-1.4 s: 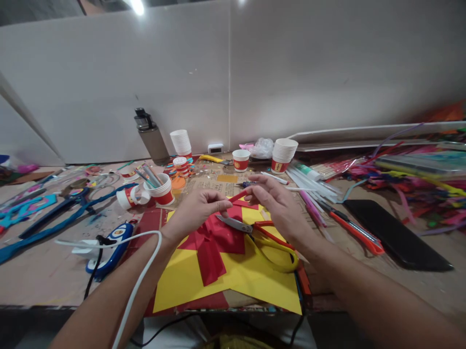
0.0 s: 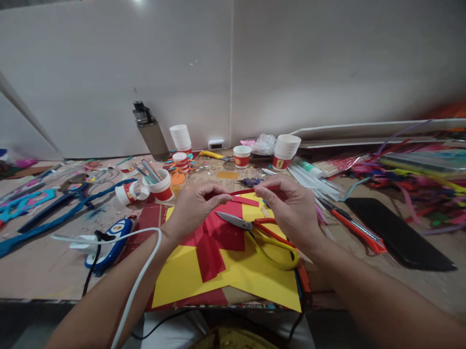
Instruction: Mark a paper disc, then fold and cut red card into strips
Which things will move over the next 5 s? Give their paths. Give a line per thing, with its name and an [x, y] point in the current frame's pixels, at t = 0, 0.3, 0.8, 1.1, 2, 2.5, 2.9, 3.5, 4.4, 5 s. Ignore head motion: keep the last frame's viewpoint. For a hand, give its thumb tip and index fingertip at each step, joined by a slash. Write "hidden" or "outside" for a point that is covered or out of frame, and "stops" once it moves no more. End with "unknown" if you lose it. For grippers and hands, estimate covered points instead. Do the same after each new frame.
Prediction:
narrow folded red paper strip: [240, 192] [241, 192] [243, 193] [242, 192] [253, 193] [254, 197] [253, 197] [254, 192] stops
left hand: [232, 196]/[230, 196] [233, 196]/[234, 195] [234, 197]/[234, 198] [232, 195]/[233, 198] [234, 202]/[233, 205] [237, 204]/[236, 206] [239, 207]/[239, 204] [232, 201]/[233, 201] [232, 199]/[234, 201] [235, 200]/[236, 204]
right hand: [256, 187]/[256, 191] [255, 188]/[255, 192] [255, 188]/[255, 191] [254, 188]/[253, 192] [242, 199]/[244, 186] [236, 203]/[239, 205] [241, 197]/[243, 201] [250, 190]/[251, 194] [247, 193]/[249, 195] [247, 194]/[248, 195]

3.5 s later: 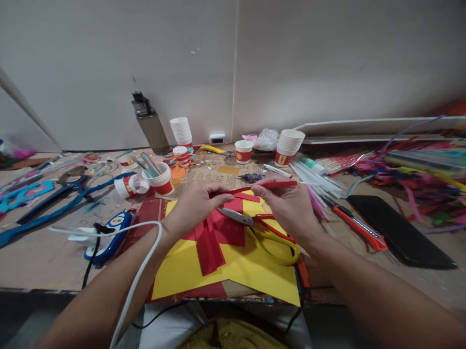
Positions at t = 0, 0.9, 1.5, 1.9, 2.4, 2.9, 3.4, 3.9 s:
right hand: [252, 185]/[252, 189] [249, 188]/[251, 190] [249, 189]/[250, 190] [245, 192]/[245, 195] [252, 185]/[251, 188] [255, 182]/[252, 178] [242, 197]/[241, 186] [254, 186]/[257, 188]

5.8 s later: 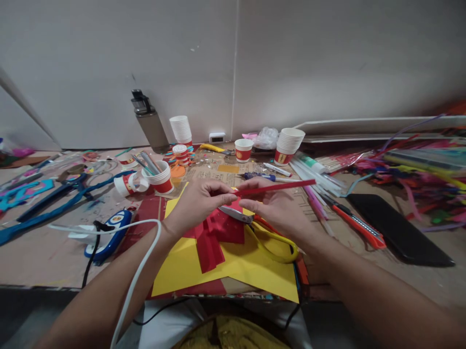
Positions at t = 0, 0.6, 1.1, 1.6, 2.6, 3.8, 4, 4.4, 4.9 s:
narrow folded red paper strip: [268, 189] [276, 186] [278, 185] [278, 185] [279, 185] [294, 189] [295, 189] [295, 191] [284, 188]
left hand: [236, 197]/[236, 201] [235, 198]/[230, 191] [232, 193]/[232, 194] [234, 193]/[233, 195] [233, 196]/[234, 202] [233, 195]/[230, 196] [233, 195]/[231, 197] [231, 196]/[229, 199] [237, 201]/[237, 193]
right hand: [239, 198]/[239, 190] [251, 186]/[252, 189] [252, 185]/[252, 189] [251, 185]/[251, 188] [243, 192]/[245, 189] [249, 187]/[251, 191] [250, 188]/[250, 191] [249, 190]/[250, 193] [243, 193]/[244, 198]

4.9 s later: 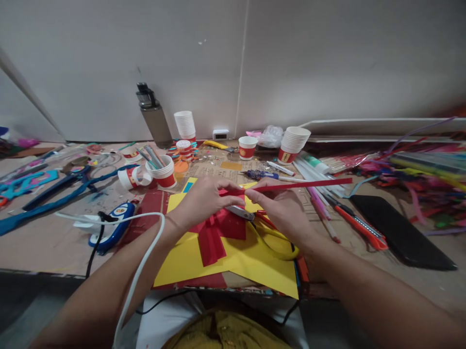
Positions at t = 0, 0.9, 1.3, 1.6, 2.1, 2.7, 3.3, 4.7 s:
narrow folded red paper strip: [289, 186] [284, 180] [285, 185] [257, 180] [238, 158] [272, 177] [246, 168] [215, 179]
left hand: [241, 197]/[241, 190] [235, 196]/[234, 180] [242, 197]/[237, 206] [227, 193]/[221, 201] [217, 178]/[213, 186] [241, 195]/[235, 203] [216, 172]/[213, 179] [189, 148]/[192, 150]
right hand: [248, 189]/[248, 194] [257, 181]/[257, 188] [245, 191]/[247, 197] [262, 177]/[262, 182] [295, 154]/[290, 158] [249, 185]/[250, 192] [282, 165]/[282, 170] [237, 205]/[242, 213]

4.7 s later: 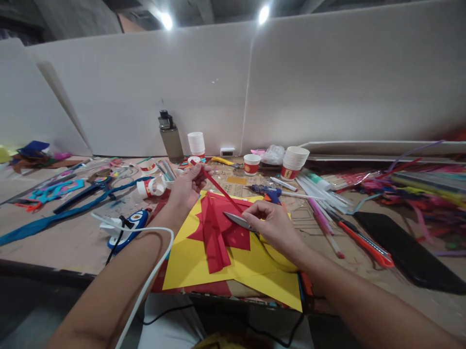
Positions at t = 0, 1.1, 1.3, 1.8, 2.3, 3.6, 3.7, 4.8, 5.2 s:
flat red paper strip: [240, 202] [240, 202] [235, 202] [244, 173] [239, 175] [219, 183] [212, 180] [213, 191] [215, 188]
left hand: [201, 163]/[203, 165] [217, 178]/[223, 184] [217, 176]/[221, 185] [232, 190]/[231, 197] [225, 190]/[218, 195] [233, 183]/[230, 182] [233, 184]/[231, 182] [240, 193]/[243, 196] [238, 189]/[239, 194]
right hand: [242, 214]/[246, 222] [252, 208]/[253, 204] [252, 206]/[252, 207] [264, 186]/[261, 193] [256, 190]/[258, 195] [247, 194]/[243, 189] stops

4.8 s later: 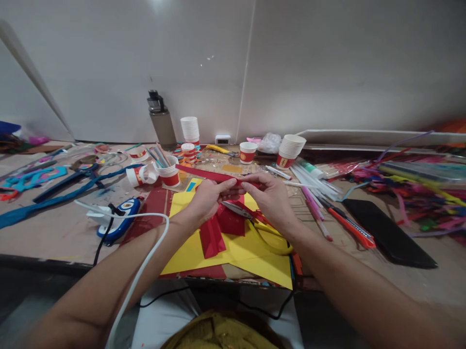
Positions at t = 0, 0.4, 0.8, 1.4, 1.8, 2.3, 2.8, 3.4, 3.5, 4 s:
flat red paper strip: [210, 175] [212, 173] [216, 172] [220, 173] [221, 171] [222, 173] [235, 177] [211, 178] [208, 177] [204, 176]
left hand: [237, 180]/[240, 183] [235, 176]/[236, 181] [233, 177]/[234, 182] [231, 176]/[235, 180] [230, 173]/[226, 178] [236, 177]/[234, 179] [235, 177]/[232, 176] [241, 183]/[233, 180] [242, 186]/[233, 180] [240, 182]/[230, 178]
right hand: [244, 183]/[239, 181] [246, 182]/[239, 177] [245, 183]/[239, 178] [245, 185]/[235, 178] [240, 188]/[239, 166] [245, 182]/[242, 180] [244, 182]/[244, 177] [243, 182]/[243, 182] [243, 182]/[245, 183] [245, 181]/[250, 182]

